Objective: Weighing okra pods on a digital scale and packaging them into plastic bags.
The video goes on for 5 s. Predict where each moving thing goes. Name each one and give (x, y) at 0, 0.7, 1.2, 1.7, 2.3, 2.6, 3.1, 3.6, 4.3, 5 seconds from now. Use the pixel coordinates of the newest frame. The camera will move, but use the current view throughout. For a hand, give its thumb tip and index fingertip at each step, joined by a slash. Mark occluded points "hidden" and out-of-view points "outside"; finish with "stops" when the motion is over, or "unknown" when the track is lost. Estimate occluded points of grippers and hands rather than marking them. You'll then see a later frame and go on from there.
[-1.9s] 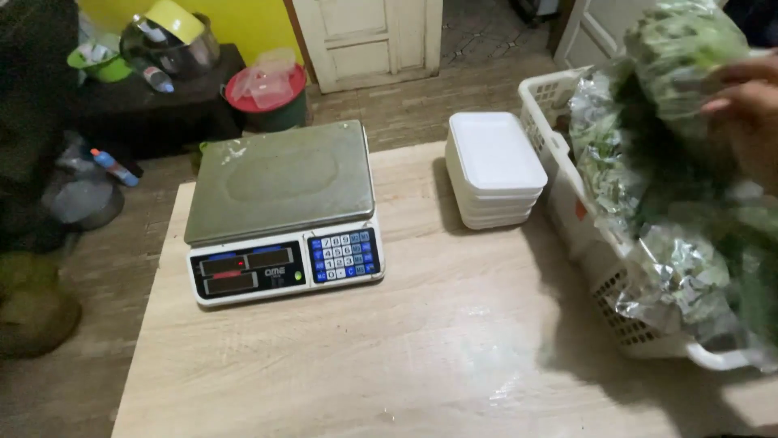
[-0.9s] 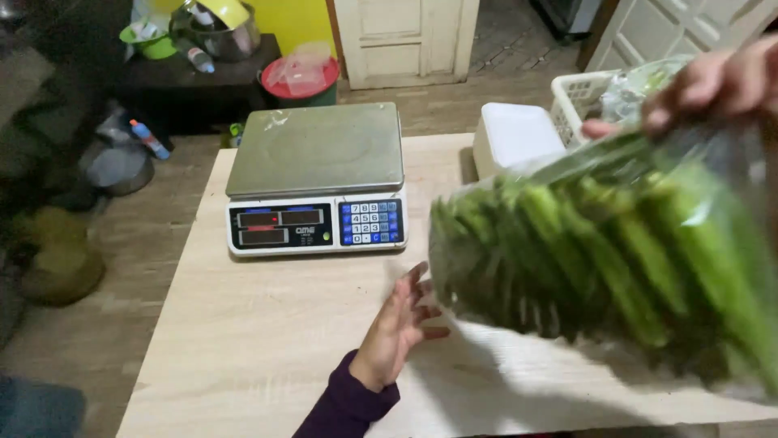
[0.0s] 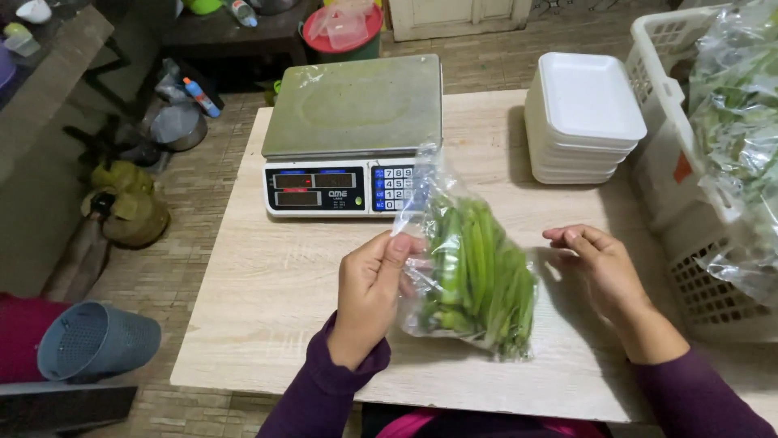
clear plastic bag of okra: (468, 270) (485, 267) (505, 284) (465, 289) (477, 321) (497, 365) (508, 337) (522, 315) (549, 366) (516, 309)
left hand: (402, 240)/(424, 250) (440, 232)/(463, 249) (476, 236)/(493, 248) (456, 225)/(449, 220) (467, 267)/(449, 264) (498, 341)/(479, 325) (449, 294)/(435, 295) (482, 249)/(482, 263) (541, 353)/(525, 352) (496, 274)/(493, 279)
right hand: (567, 232)/(555, 237) (547, 272)/(538, 256) (533, 221)/(533, 223) (474, 219)/(470, 222) (458, 268)/(471, 266) (498, 344)/(520, 334) (556, 314)/(598, 313) (533, 300)/(527, 279) (556, 336)/(549, 334) (572, 313)/(576, 297)

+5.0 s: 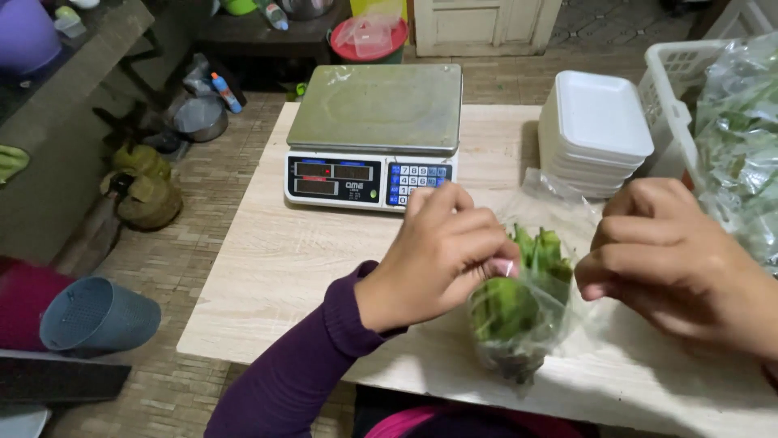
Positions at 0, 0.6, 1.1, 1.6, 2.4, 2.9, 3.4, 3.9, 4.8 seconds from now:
clear plastic bag of okra: (525, 298) (535, 311) (490, 295) (582, 278) (555, 289) stops
digital scale: (376, 135) (376, 135) (376, 135) (376, 135) (376, 135) (390, 131) (386, 155) (383, 164) (383, 164)
white foam tray: (603, 114) (603, 114) (603, 114) (603, 114) (603, 114) (603, 114) (603, 114) (605, 107) (383, 128)
left hand: (511, 258)/(507, 264) (538, 307)/(523, 292) (429, 235)/(437, 260) (492, 266)/(493, 269) (420, 254)/(414, 223) (297, 181)/(298, 174) (280, 200)/(289, 200) (333, 291)/(320, 272) (329, 297)/(327, 287)
right hand: (579, 301)/(584, 288) (581, 319)/(585, 310) (646, 300)/(642, 296) (661, 195)/(657, 205) (609, 246)/(611, 226) (471, 199)/(480, 176) (466, 231)/(465, 218) (598, 139)/(593, 140) (464, 172)/(450, 146)

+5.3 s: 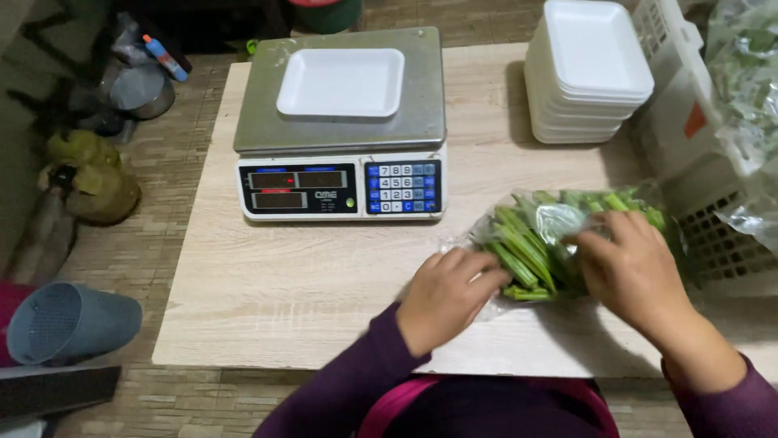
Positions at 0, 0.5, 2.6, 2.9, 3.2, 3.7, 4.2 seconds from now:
white foam tray: (342, 83) (342, 83) (342, 83) (346, 95) (347, 92) (360, 233) (395, 298)
slim okra pod: hidden hidden (351, 71) (342, 84) (342, 83) (338, 215) (377, 285)
short okra pod: hidden hidden (366, 106) (360, 108) (368, 100) (386, 232) (424, 289)
left hand: (493, 289)/(502, 273) (511, 248)/(526, 248) (367, 117)/(357, 90) (302, 84)/(287, 76) (286, 113)/(284, 120) (307, 258)/(311, 259) (355, 329)/(310, 300)
right hand: (582, 250)/(570, 237) (598, 255)/(588, 241) (614, 300)/(636, 271) (619, 304)/(639, 272) (615, 341)/(629, 318) (522, 250)/(540, 236) (530, 243)/(539, 231)

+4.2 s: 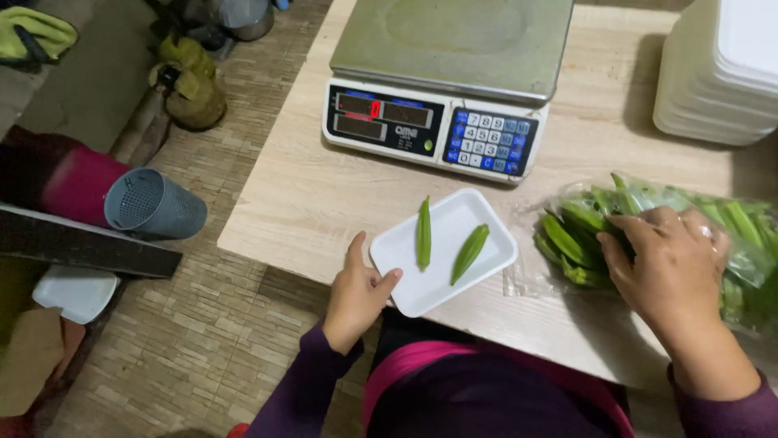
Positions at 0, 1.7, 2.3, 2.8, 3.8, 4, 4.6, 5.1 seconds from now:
slim okra pod: (423, 234) (423, 234) (423, 234) (423, 234) (427, 238) (416, 246) (413, 254) (413, 254)
short okra pod: (469, 253) (469, 253) (469, 253) (469, 253) (469, 253) (469, 253) (468, 246) (466, 237)
long pointed okra pod: hidden (606, 289) (606, 289) (606, 289) (561, 255) (499, 287) (434, 257) (434, 257)

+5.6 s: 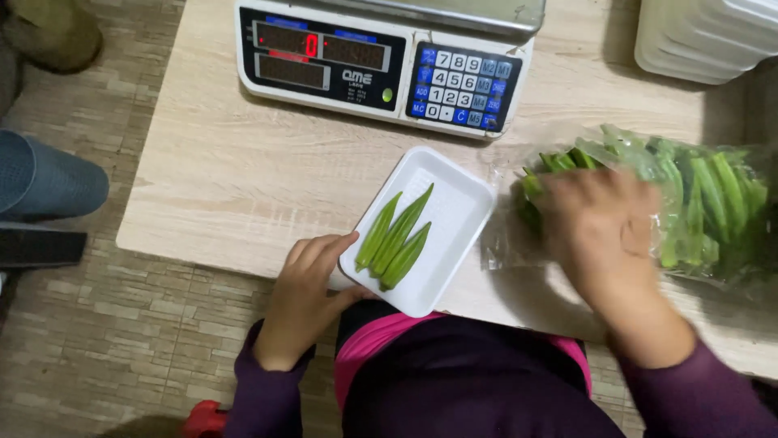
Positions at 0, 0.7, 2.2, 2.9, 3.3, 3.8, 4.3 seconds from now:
white foam tray: (418, 231) (428, 218) (417, 232) (417, 237) (421, 241) stops
thick okra pod: hidden (472, 227) (439, 279) stops
curved okra pod: hidden hidden (437, 277) (456, 292) stops
tapered okra pod: hidden (594, 248) (594, 248) (586, 242) (444, 225) (406, 200) (411, 203)
left hand: (375, 294)/(357, 235) (388, 293)/(372, 261) (346, 259)/(355, 230) (347, 260)/(357, 235) stops
right hand: (550, 200)/(543, 197) (478, 234)/(493, 192) (451, 277)/(433, 272) (575, 254)/(581, 238) (469, 189)/(469, 166) (429, 172)/(437, 143) (561, 217)/(567, 214)

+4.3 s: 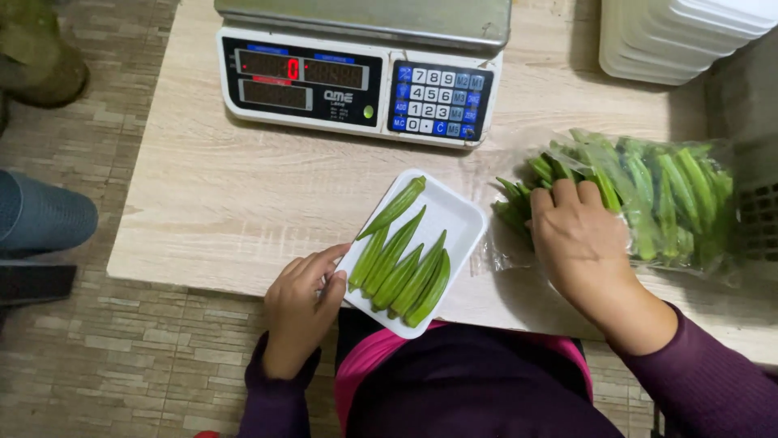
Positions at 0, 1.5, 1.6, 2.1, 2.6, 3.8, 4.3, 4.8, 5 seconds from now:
white foam tray: (410, 253) (401, 254) (402, 254) (415, 255) (424, 257) stops
medium okra pod: hidden (402, 233) (407, 225) stops
stubby okra pod: hidden hidden hidden hidden hidden (518, 187) (460, 243) (483, 207) (468, 218)
left hand: (336, 276)/(349, 251) (365, 264)/(367, 236) (365, 264)/(367, 237) (351, 276)/(364, 247) (360, 281)/(375, 251) stops
right hand: (541, 218)/(547, 215) (415, 227)/(417, 220) (423, 224)/(427, 207) (418, 208)/(425, 185) (566, 199)/(582, 187) (488, 222)/(480, 215) (496, 235)/(463, 230) (486, 225)/(497, 186) (471, 224)/(465, 207)

